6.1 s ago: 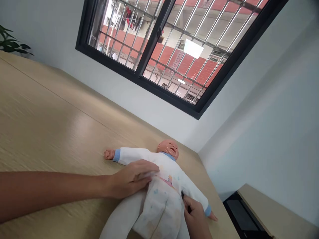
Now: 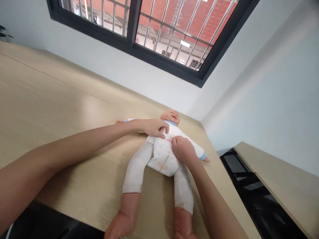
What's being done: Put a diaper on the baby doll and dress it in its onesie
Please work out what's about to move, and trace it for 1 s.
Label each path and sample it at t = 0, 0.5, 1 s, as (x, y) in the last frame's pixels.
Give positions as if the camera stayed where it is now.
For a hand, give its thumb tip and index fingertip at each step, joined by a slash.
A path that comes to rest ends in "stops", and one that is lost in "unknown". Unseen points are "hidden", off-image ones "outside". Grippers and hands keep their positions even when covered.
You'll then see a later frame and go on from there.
left hand: (164, 137)/(166, 134) (166, 139)/(167, 135) (160, 131)/(160, 130)
right hand: (175, 139)/(174, 144) (184, 140)/(181, 150) (186, 143)/(189, 152)

